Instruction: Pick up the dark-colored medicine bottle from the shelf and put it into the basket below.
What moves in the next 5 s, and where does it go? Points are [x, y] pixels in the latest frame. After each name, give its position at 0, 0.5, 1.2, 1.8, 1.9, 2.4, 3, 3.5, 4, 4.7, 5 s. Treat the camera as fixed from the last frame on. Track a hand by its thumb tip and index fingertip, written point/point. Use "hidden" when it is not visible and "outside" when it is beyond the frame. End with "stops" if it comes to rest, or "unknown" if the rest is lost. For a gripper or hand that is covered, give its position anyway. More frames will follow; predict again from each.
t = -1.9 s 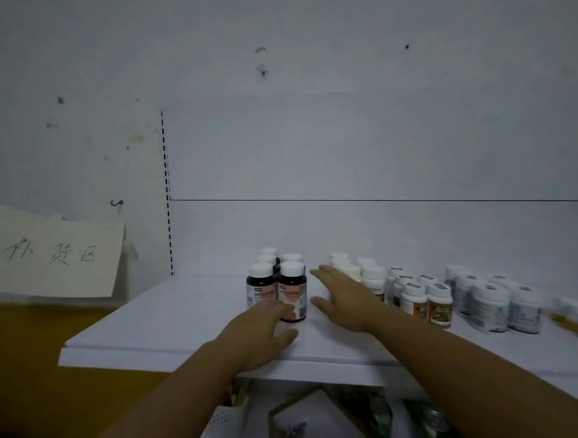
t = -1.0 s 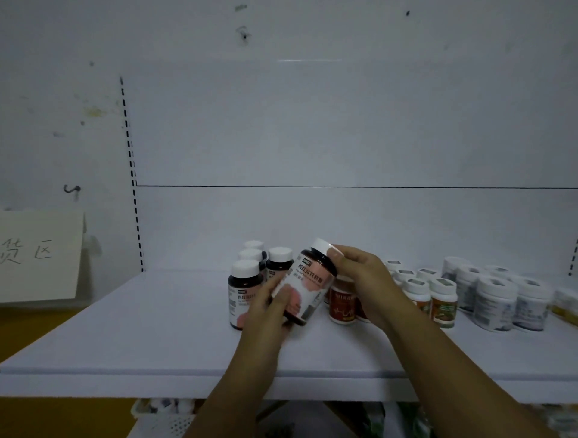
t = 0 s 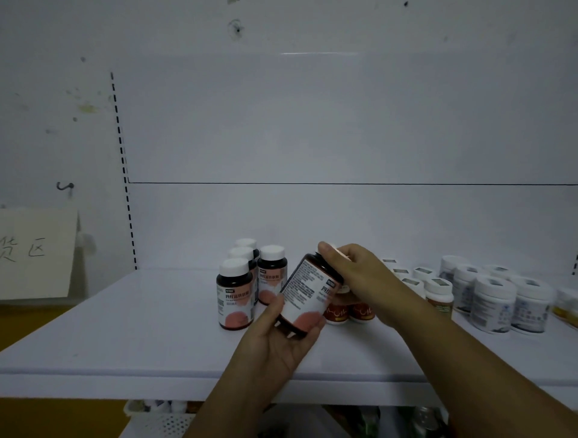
dark bottle with pink label: [310, 293] [304, 287] [294, 282] [287, 278] [288, 277] [274, 289] [269, 282] stops
dark bottle with pink label: [235, 294] [235, 294] [235, 294] [235, 294] [235, 294] [235, 293] [229, 266] [240, 290] [245, 279] [247, 280] [242, 277]
left hand: [286, 293]/[306, 290] [290, 287]/[310, 283] [292, 297]/[298, 283] [284, 302]/[281, 284] [289, 303]/[281, 282] [240, 268]/[235, 251] [221, 231]/[216, 236] [245, 234]/[236, 241] [240, 238]/[244, 233] [252, 271]/[245, 246] [246, 283]/[239, 253]
right hand: [318, 240]/[321, 265] [307, 245]/[308, 254] [306, 253]/[298, 251] [288, 274]/[297, 258] [286, 278]/[298, 255] [270, 291]/[274, 272] [273, 284]/[257, 301] [264, 295]/[250, 288] [266, 293]/[247, 288] [237, 318]/[248, 282] [244, 317]/[255, 280]

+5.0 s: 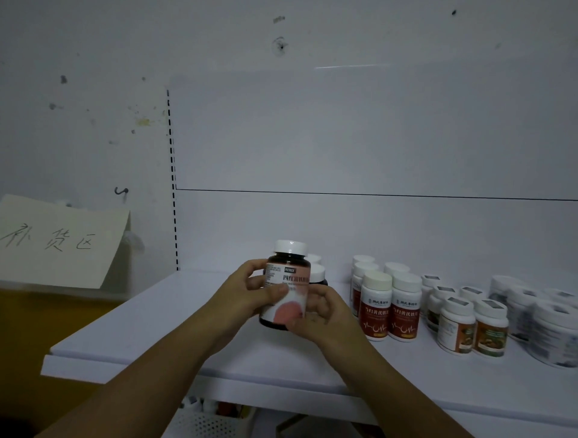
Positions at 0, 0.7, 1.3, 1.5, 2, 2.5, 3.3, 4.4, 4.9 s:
dark bottle with pink label: [285, 285] [278, 299] [269, 293] stops
dark bottle with pink label: [313, 259] [302, 265] [317, 220] [303, 245] [305, 278] [311, 283] [303, 270] [320, 231] [306, 266]
left hand: [289, 292]/[281, 261] [283, 311]/[262, 279] [258, 280]/[245, 257] [275, 254]/[288, 257] [277, 277]/[332, 283] [280, 286]/[320, 280] [274, 301]/[304, 276] [275, 248]/[274, 236] [290, 261]/[281, 255]
right hand: [285, 324]/[296, 288] [304, 257]/[314, 253] [320, 176]/[329, 187] [300, 187]/[302, 212] [305, 213]/[313, 237] [300, 228]/[295, 233] [307, 221]/[300, 239] [310, 201]/[317, 197] [296, 257]/[301, 250]

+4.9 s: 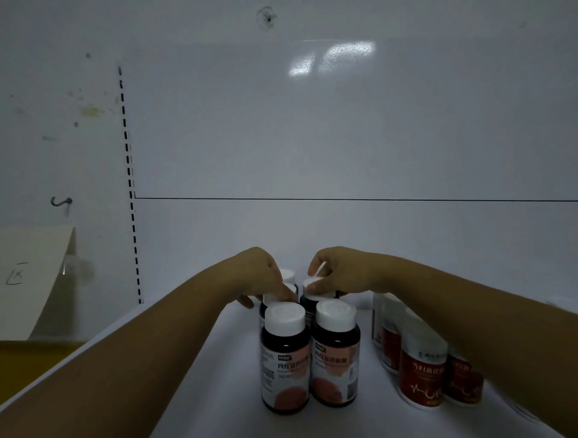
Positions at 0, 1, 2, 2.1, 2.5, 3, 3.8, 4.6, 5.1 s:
dark bottle with pink label: [276, 300] [266, 292] [273, 379] [276, 372] [284, 357] [276, 220] [279, 292] [281, 297] [281, 297]
dark bottle with torn pink label: [285, 276] [285, 276] [285, 276] [285, 276] [285, 276] [285, 276] hidden [236, 228] [295, 327]
left hand: [298, 296]/[283, 285] [264, 202]/[258, 228] [288, 289]/[287, 285] [280, 285]/[285, 278] [273, 273]/[275, 274] [266, 165]/[269, 158] [284, 286]/[282, 276] [203, 247]/[235, 249] [238, 353]/[300, 334]
right hand: [304, 288]/[308, 277] [300, 310]/[256, 311] outside/[297, 343] outside/[296, 338] [248, 427]/[310, 317] [319, 223]/[343, 180] [292, 282]/[271, 273] [269, 176]/[259, 185] [333, 264]/[319, 249]

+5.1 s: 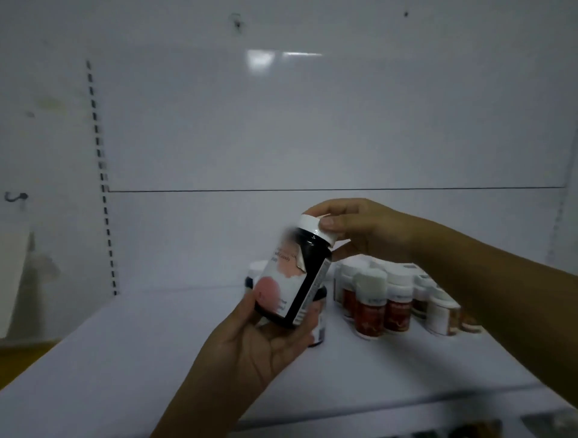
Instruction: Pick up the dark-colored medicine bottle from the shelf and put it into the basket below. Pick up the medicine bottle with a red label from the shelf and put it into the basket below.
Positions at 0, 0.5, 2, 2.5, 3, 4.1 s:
dark bottle with torn pink label: [294, 272] outside outside hidden hidden hidden
white bottle with red label: [398, 301] [398, 301] [398, 301] [398, 301] [398, 301] [433, 313]
left hand: [260, 288]/[290, 286] outside outside outside [494, 312]/[462, 293] [416, 315]/[440, 326]
right hand: [313, 233]/[301, 225] outside outside outside [532, 330]/[503, 295] [464, 262]/[449, 267]

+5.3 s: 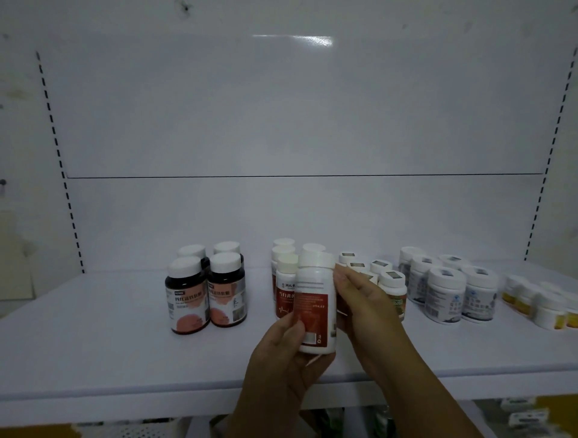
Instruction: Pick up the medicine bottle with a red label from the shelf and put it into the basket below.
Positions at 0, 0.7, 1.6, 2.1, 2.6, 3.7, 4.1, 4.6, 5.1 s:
white bottle with red label: [315, 303] [314, 300] [317, 285] [322, 281] stops
red-label bottle with cream cap: [286, 285] [286, 285] [291, 290] [282, 282] [303, 275] [297, 277] [295, 278] [285, 278] [291, 289]
left hand: [306, 328]/[317, 311] [314, 336]/[297, 309] [300, 271]/[291, 262] [287, 235]/[278, 224] [292, 224]/[299, 222] [293, 261]/[283, 233] [295, 283]/[285, 254] [294, 297]/[278, 266] [297, 302]/[282, 272]
right hand: [331, 273]/[318, 262] [316, 296]/[319, 276] [308, 296]/[322, 270] [314, 288]/[315, 264] [325, 277]/[280, 296] [314, 295]/[290, 280] [305, 308]/[303, 276] [325, 261]/[328, 240] [299, 252]/[314, 249]

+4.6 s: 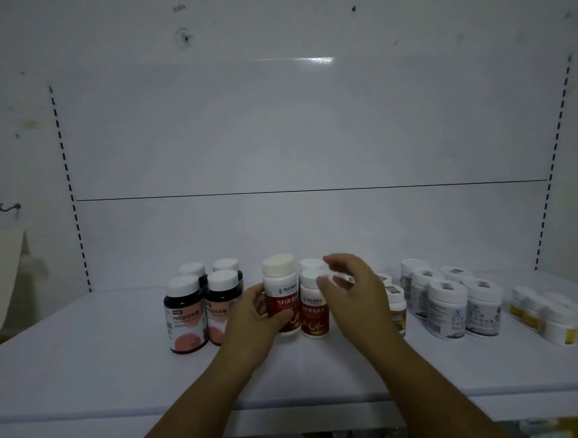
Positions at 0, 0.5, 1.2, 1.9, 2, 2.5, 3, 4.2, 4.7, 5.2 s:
red-label bottle with cream cap: [282, 294] [288, 305] hidden hidden hidden hidden hidden [278, 301] stops
white bottle with red label: [312, 265] [305, 267] [288, 268] [286, 291] [291, 292] [286, 286] [294, 277] hidden [300, 262] hidden
white bottle with red label: [280, 272] [280, 272] [280, 272] [280, 272] [280, 272] [280, 272] [280, 272] [279, 274] [262, 229] [314, 297]
left hand: [290, 314]/[274, 283] [295, 319]/[280, 288] [273, 277]/[284, 268] [262, 305]/[292, 290] [265, 302]/[293, 291] [258, 296]/[295, 286] [267, 289]/[297, 288] [279, 307]/[285, 297] [243, 283]/[243, 275] [279, 305]/[309, 310]
right hand: [319, 277]/[321, 256] [297, 268]/[312, 263] [282, 215]/[281, 227] [280, 242]/[290, 243] [284, 245]/[285, 243] [299, 255]/[277, 238] [293, 240]/[292, 235] [264, 261]/[287, 255] [260, 188]/[269, 197] [305, 249]/[307, 248]

